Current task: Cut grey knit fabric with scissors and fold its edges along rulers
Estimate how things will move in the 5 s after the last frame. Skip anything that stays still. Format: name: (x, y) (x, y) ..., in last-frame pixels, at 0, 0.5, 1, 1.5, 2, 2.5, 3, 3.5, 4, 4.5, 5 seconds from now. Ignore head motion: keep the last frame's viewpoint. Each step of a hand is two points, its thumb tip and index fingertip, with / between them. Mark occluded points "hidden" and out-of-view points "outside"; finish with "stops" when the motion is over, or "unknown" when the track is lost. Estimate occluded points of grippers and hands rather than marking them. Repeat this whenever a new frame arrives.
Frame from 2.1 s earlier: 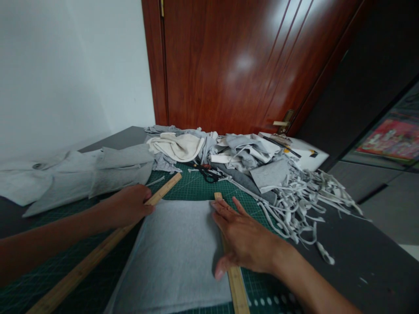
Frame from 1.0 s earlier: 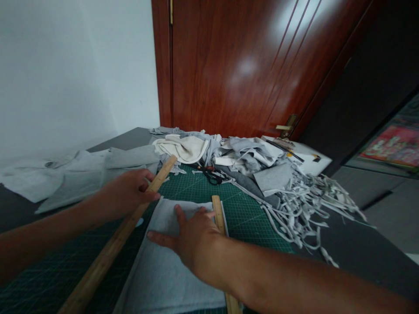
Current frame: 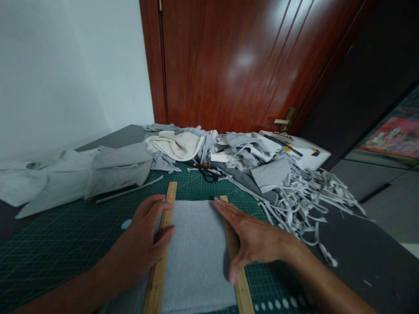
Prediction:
long wooden ruler: (162, 249) (164, 244) (155, 255) (138, 269) (157, 225) stops
wooden ruler: (232, 249) (234, 246) (232, 248) (227, 247) (226, 246) (227, 242) (221, 242) (222, 242) (224, 242) stops
left hand: (170, 222)/(171, 209) (165, 205)/(155, 208) (169, 227)/(183, 210) (162, 223)/(180, 206) (184, 224)/(201, 205) (212, 256)/(221, 216) (214, 258)/(226, 230) (215, 260)/(219, 212) (223, 268)/(222, 210) (224, 273)/(223, 207) (223, 269)/(221, 209)
right hand: (229, 294)/(214, 203) (228, 289)/(217, 201) (225, 289)/(215, 201) (218, 287)/(210, 205) (216, 288)/(208, 207) (217, 284)/(215, 200) (223, 278)/(215, 204) (227, 278)/(218, 206) (230, 281)/(218, 203) (227, 291)/(218, 202) (225, 297)/(216, 203)

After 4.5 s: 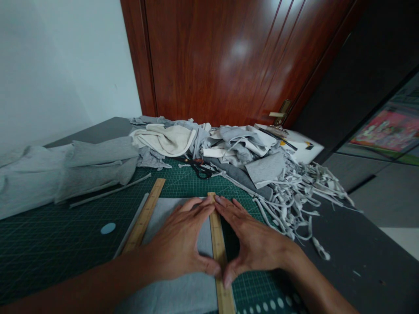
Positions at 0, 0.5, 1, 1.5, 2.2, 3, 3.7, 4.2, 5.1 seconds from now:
left hand: (217, 278)/(216, 206) (216, 273)/(214, 208) (217, 274)/(214, 210) (214, 271)/(213, 209) (213, 271)/(212, 209) (205, 257)/(210, 213) (202, 255)/(209, 214) (201, 259)/(207, 216) unknown
right hand: (220, 299)/(211, 201) (218, 307)/(208, 202) outside/(208, 203) (217, 309)/(210, 203) (216, 311)/(211, 202) (227, 281)/(221, 193) (224, 267)/(222, 194) (200, 301)/(193, 236) (196, 273)/(205, 243)

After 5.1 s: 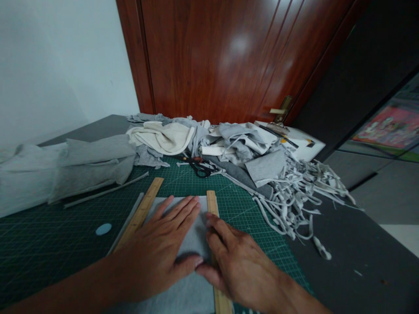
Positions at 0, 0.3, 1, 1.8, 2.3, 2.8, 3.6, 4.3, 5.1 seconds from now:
long wooden ruler: (131, 232) (131, 232) (120, 259) (110, 266) (105, 268) (101, 269) (100, 273) (120, 246) (120, 246)
wooden ruler: (217, 249) (216, 246) (216, 250) (217, 254) (215, 254) (214, 255) (217, 253) (219, 253) (222, 256)
rectangular grey knit fabric piece: (193, 244) (193, 244) (165, 253) (164, 256) (162, 255) (159, 257) (163, 255) (196, 256) (196, 256)
right hand: (194, 275)/(203, 243) (198, 276)/(203, 247) (202, 271)/(204, 247) (201, 271)/(202, 241) (203, 267)/(204, 222) (210, 259)/(205, 225) (216, 253)/(205, 222) (217, 260)/(206, 223) (219, 255)/(209, 222)

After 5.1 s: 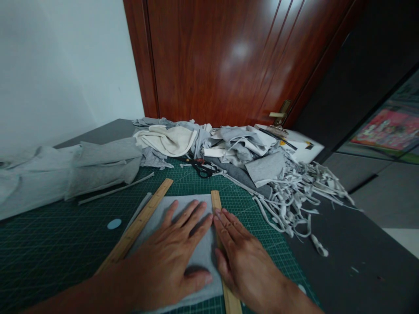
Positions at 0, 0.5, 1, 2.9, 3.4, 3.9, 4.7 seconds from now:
left hand: (204, 278)/(214, 221) (191, 304)/(218, 292) outside/(227, 303) unknown
right hand: (220, 249)/(211, 219) (223, 246)/(211, 219) (228, 244)/(211, 219) (213, 205)/(207, 201) (210, 207)/(201, 193) stops

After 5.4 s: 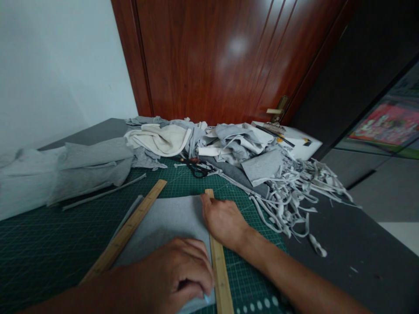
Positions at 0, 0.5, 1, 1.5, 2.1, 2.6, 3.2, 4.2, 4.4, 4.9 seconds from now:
light blue tailor's chalk: (207, 298) (206, 305) (206, 304) (205, 304) (208, 297) (210, 298) (210, 275) (210, 257) (209, 253) (213, 279)
left hand: (211, 289)/(209, 313) (212, 294)/outside (216, 296)/outside (211, 299)/outside (212, 295)/(205, 312) (208, 283)/(210, 308) (209, 259)/(207, 280) (207, 267)/(206, 289) (207, 237)/(204, 263) (215, 269)/(212, 293)
right hand: (207, 206)/(203, 205) (208, 206)/(204, 204) (209, 207)/(205, 205) (206, 209)/(206, 209) (203, 249)/(206, 198) (209, 245)/(206, 197) (207, 242)/(206, 198) (208, 225)/(205, 199) (214, 221)/(205, 200) (207, 225)/(209, 192)

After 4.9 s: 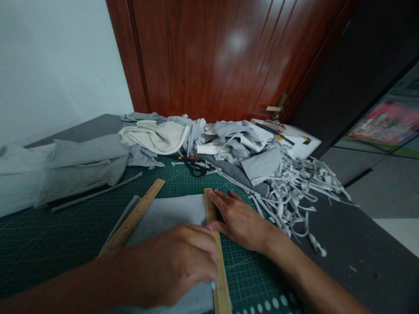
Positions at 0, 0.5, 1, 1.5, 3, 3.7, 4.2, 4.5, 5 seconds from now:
light blue tailor's chalk: (213, 284) (198, 208) (203, 196) (203, 195) hidden (211, 259) (209, 264) (207, 229) (207, 230)
left hand: (215, 274)/(212, 300) (198, 204)/(200, 211) (204, 192)/(204, 199) (206, 189)/(205, 199) (215, 278)/(209, 291) (213, 241)/(211, 266) (213, 252)/(210, 276) (212, 222)/(210, 236) (212, 228)/(211, 237)
right hand: (206, 226)/(208, 191) (211, 245)/(204, 198) stops

